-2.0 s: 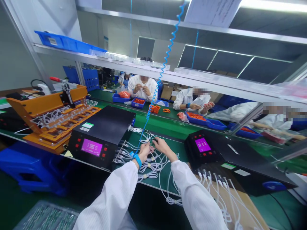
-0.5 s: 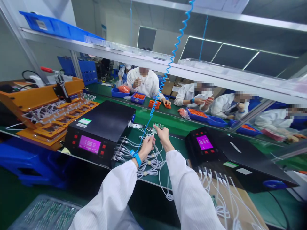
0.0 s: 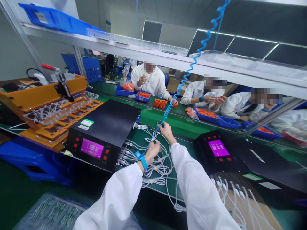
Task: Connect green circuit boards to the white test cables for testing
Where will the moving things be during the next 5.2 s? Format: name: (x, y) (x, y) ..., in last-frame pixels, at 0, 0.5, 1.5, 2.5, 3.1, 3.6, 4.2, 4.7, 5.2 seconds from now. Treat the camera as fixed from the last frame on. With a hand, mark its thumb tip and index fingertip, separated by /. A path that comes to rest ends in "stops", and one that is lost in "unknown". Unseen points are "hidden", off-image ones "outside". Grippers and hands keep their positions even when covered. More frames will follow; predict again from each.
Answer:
stack of green circuit boards: (161, 125) (153, 124) (159, 129) (166, 124) (166, 125) (166, 128) (168, 129) (156, 124) (157, 123)
green circuit board: (142, 127) (142, 127) (142, 127) (142, 127) (142, 127) (142, 127) (145, 126) (152, 125) hidden
white test cable: (149, 137) (150, 137) (154, 136) (152, 135) (153, 136) (151, 134) (151, 137) (154, 138) (156, 137)
left hand: (159, 140)/(160, 141) (156, 135)/(156, 134) (152, 127)/(154, 130) (155, 135)/(156, 140) (160, 132)/(164, 138) (152, 134)/(150, 132) (143, 123)/(145, 124) (150, 126)/(154, 128) (150, 130)/(154, 135)
right hand: (158, 125)/(159, 125) (151, 125)/(151, 125) (155, 130)/(155, 128) (160, 124)/(162, 127) (158, 120)/(162, 124) (165, 123)/(167, 124) (163, 123)/(166, 126) (155, 127)/(151, 122) (159, 126)/(157, 123)

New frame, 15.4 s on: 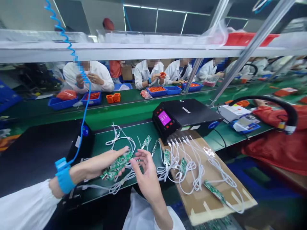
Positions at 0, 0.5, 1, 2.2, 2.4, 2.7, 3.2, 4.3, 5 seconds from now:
stack of green circuit boards: (117, 166) (96, 124) (96, 121) stops
white test cable: (117, 137) (116, 140) (117, 141) (106, 141) (106, 142) (107, 142) (108, 141) stops
left hand: (131, 148)/(126, 167) (98, 117)/(99, 117) (96, 115)/(95, 114) (94, 112)/(95, 111) (94, 111)/(95, 111) (93, 111)/(95, 110) (98, 113)/(96, 113) (98, 112)/(97, 116) (99, 113)/(98, 116)
right hand: (132, 160)/(136, 152) (117, 125)/(118, 125) (108, 124)/(108, 125) (92, 126)/(96, 130) (91, 126)/(95, 130) (93, 125)/(96, 129) (98, 123)/(101, 125) (102, 123)/(104, 125) (102, 124)/(104, 126)

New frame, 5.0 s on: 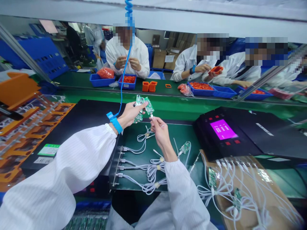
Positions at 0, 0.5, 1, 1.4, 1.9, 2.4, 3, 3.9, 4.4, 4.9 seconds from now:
stack of green circuit boards: (141, 107) (142, 109) (144, 103) (147, 108) (149, 110) (149, 111) (150, 113) stops
left hand: (151, 102)/(146, 105) (152, 105)/(148, 107) (151, 105)/(147, 106) (149, 111)/(148, 111) (147, 113)/(149, 114) (147, 113)/(149, 114) (146, 113)/(149, 113) (146, 115)/(150, 115) (150, 116)/(152, 117) (149, 117)/(149, 118)

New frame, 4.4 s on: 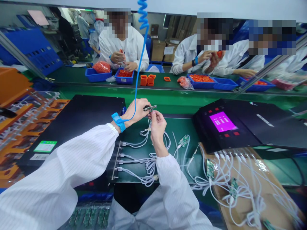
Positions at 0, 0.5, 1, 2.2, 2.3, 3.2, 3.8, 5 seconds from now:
stack of green circuit boards: (150, 109) (148, 109) (136, 106) (143, 132) (143, 135) (145, 125) (144, 124) (142, 116)
left hand: (148, 110)/(150, 111) (146, 111)/(147, 112) (146, 107)/(142, 105) (150, 137)/(152, 135) (148, 141)/(151, 140) (158, 124)/(156, 125) (158, 127)/(153, 127) (155, 115)/(146, 115)
right hand: (153, 110)/(152, 112) (150, 110)/(149, 112) (136, 114)/(135, 112) (155, 124)/(154, 123) (157, 123)/(156, 123) (167, 122)/(167, 122) (166, 122)/(166, 121) (162, 123)/(161, 124)

